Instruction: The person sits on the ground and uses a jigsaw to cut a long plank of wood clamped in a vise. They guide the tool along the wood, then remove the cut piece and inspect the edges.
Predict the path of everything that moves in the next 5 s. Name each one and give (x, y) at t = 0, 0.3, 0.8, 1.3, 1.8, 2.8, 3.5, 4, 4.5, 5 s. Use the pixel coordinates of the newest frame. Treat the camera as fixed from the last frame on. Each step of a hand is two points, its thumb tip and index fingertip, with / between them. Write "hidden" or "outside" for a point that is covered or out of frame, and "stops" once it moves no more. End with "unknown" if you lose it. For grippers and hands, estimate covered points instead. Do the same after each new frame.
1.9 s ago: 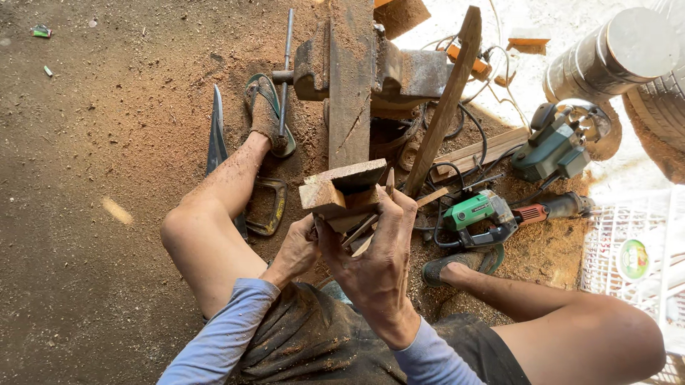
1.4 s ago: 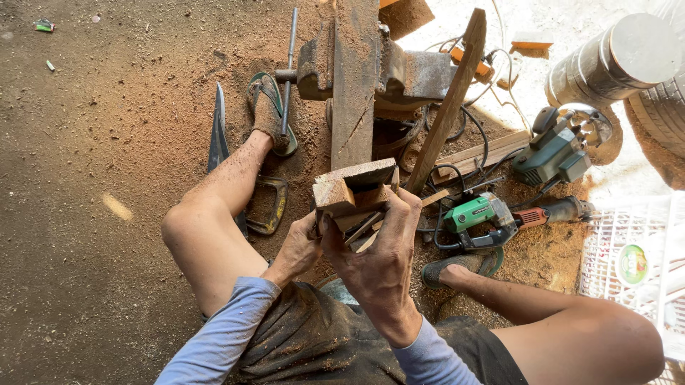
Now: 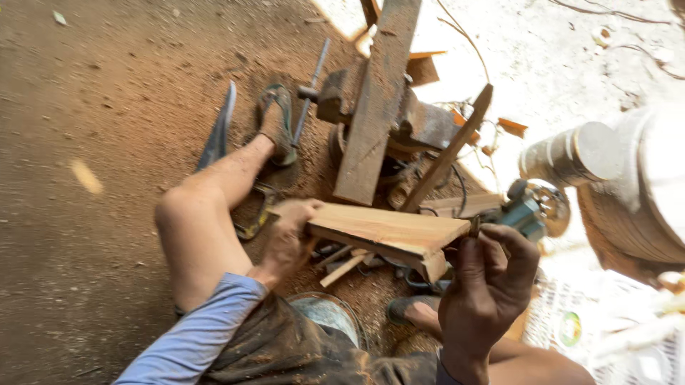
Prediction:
long wooden plank, one face dark and one pale: (375, 228) (361, 207) (349, 192) (385, 194) (362, 186) (352, 213) (339, 196) (376, 181) (383, 170) (391, 169)
curved tapered wooden strip: hidden hidden hidden hidden (384, 214) (375, 232) (357, 214) (380, 200) (390, 186) (394, 187)
short pencil: (474, 227) hidden hidden hidden (476, 165) (444, 151) (460, 183) hidden hidden hidden
left hand: (324, 221)/(321, 212) (307, 192)/(307, 188) (309, 174)/(301, 178) (322, 165)/(322, 161) (342, 270)/(350, 230) (336, 290)/(342, 253) (334, 271)/(330, 248) (350, 262)/(340, 255) (355, 262)/(341, 248) (348, 266)/(342, 253)
right hand: (474, 243)/(492, 228) (511, 262)/(513, 243) (512, 279)/(512, 263) (502, 267)/(519, 252) (475, 172)/(483, 159) (445, 158)/(448, 146) (458, 190)/(465, 178) (404, 151)/(409, 144) (358, 237)/(358, 231) (342, 251)/(344, 244)

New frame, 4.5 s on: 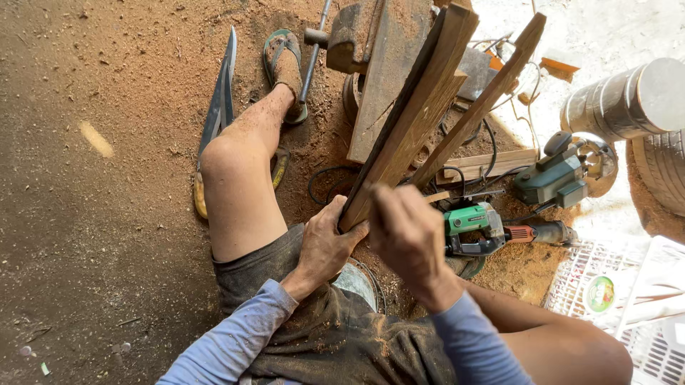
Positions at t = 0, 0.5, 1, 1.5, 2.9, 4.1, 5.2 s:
long wooden plank, one face dark and one pale: (399, 123) (408, 121) (384, 158) (365, 105) (313, 218) (261, 174) (276, 179)
curved tapered wooden strip: (412, 144) (418, 146) (407, 181) (396, 131) (362, 253) (328, 264) (328, 264)
green and black jigsaw: (471, 228) (471, 228) (471, 228) (471, 228) (471, 228) (476, 227) (458, 196)
left hand: (369, 225)/(354, 210) (361, 229)/(354, 215) (370, 240)/(366, 214) (369, 198)/(361, 161) (312, 212)/(315, 212) (356, 183)/(344, 136) (379, 177)/(395, 149)
right hand: (374, 200)/(373, 195) (356, 216)/(358, 208) (479, 84)/(480, 75) (465, 200)/(461, 198) (423, 230)/(416, 233) (473, 249)/(473, 246) (474, 267)/(481, 260)

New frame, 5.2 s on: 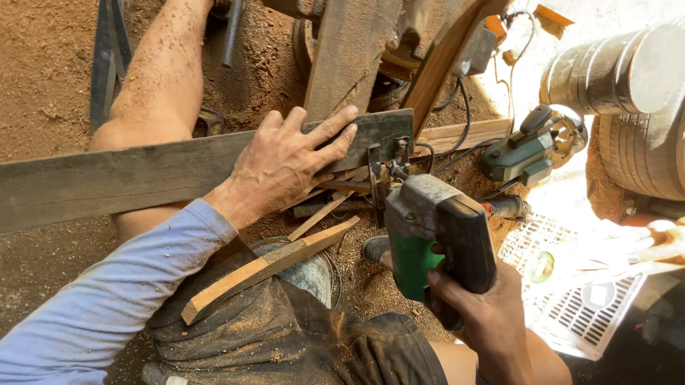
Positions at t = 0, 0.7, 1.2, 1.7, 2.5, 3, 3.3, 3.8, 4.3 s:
long wooden plank, one face dark and one pale: (193, 171) (195, 179) (199, 205) (205, 202) (213, 201) (213, 201) (214, 200) (213, 202) (206, 204)
green and black jigsaw: (433, 241) (472, 278) (441, 259) (432, 252) (433, 246) (432, 241) (433, 238) (431, 234) (429, 235)
left hand: (329, 163)/(348, 131) (333, 187)/(344, 139) (326, 176)/(352, 160) (331, 174)/(352, 160) stops
right hand: (432, 278)/(439, 267) (477, 333)/(478, 304) (441, 293)/(446, 277) (436, 289)/(436, 273) (435, 286)/(437, 277) (434, 277)/(438, 268) (436, 274)/(440, 262) (433, 270)/(438, 258) (433, 268)/(436, 255)

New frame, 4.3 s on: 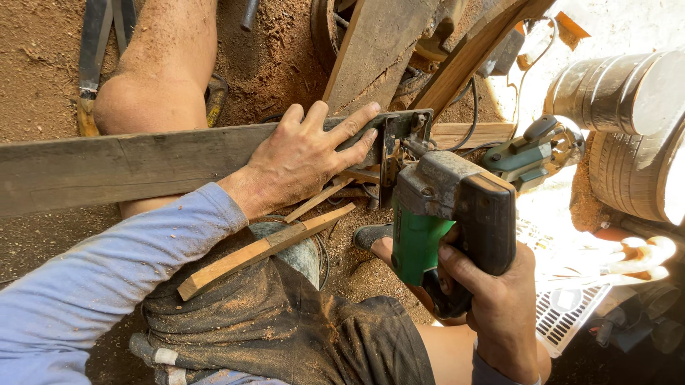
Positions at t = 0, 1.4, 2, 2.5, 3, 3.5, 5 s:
long wooden plank, one face dark and one pale: (203, 160) (311, 87) (309, 84) (307, 84) (303, 82) (300, 83) (290, 82)
green and black jigsaw: (447, 217) (454, 222) (465, 212) (465, 209) (463, 206) (460, 203) (443, 194)
left hand: (342, 144)/(368, 135) (313, 98)/(357, 128) (307, 102)/(352, 122) (315, 102)/(362, 128) (318, 102)/(357, 128) (310, 108)/(355, 130) (322, 104)/(360, 125)
right hand: (443, 252)/(445, 239) (466, 268)/(467, 237) (475, 262)/(476, 238) (480, 260)/(477, 227) (485, 255)/(481, 237) (489, 256)/(486, 238) (462, 241)/(459, 222)

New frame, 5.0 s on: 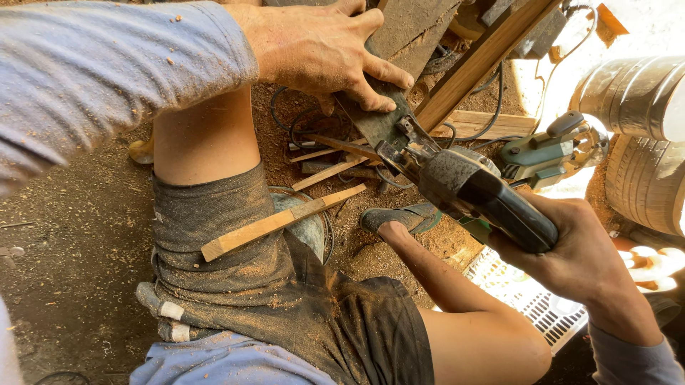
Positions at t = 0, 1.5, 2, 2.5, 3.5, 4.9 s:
long wooden plank, one face dark and one pale: (332, 59) (334, 58) (339, 59) (334, 24) (330, 28) (407, 56)
green and black jigsaw: (476, 196) (473, 190) (471, 191) (471, 189) (464, 240) (452, 267)
left hand: (361, 86)/(397, 113) (366, 91)/(396, 112) (355, 93)/(396, 114) (351, 85)/(387, 114) (327, 59)/(382, 115) (400, 56)/(397, 21)
right hand: (491, 246)/(490, 227) (489, 245)/(483, 216) (483, 242)/(482, 217) (480, 244)/(478, 211) (478, 292)/(482, 273) (448, 302)/(453, 293)

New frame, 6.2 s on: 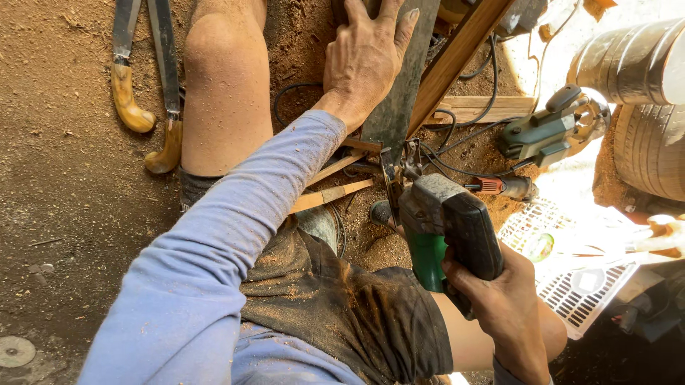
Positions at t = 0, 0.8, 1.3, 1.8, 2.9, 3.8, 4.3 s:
long wooden plank, one face dark and one pale: (407, 59) (405, 42) (405, 46) (406, 50) (409, 53) stops
green and black jigsaw: (441, 230) (440, 220) (437, 219) (437, 219) (437, 210) (437, 202) (440, 196)
left hand: (412, 16)/outside (410, 13)/outside (410, 14)/outside (411, 18)/outside (413, 22)/outside (414, 30)/outside (414, 29)/outside
right hand: (448, 265)/(449, 254) (443, 260)/(445, 256) (441, 253)/(443, 245) (440, 248)/(442, 242) (435, 236)/(435, 228) (437, 228)/(438, 223) (442, 221)/(442, 216)

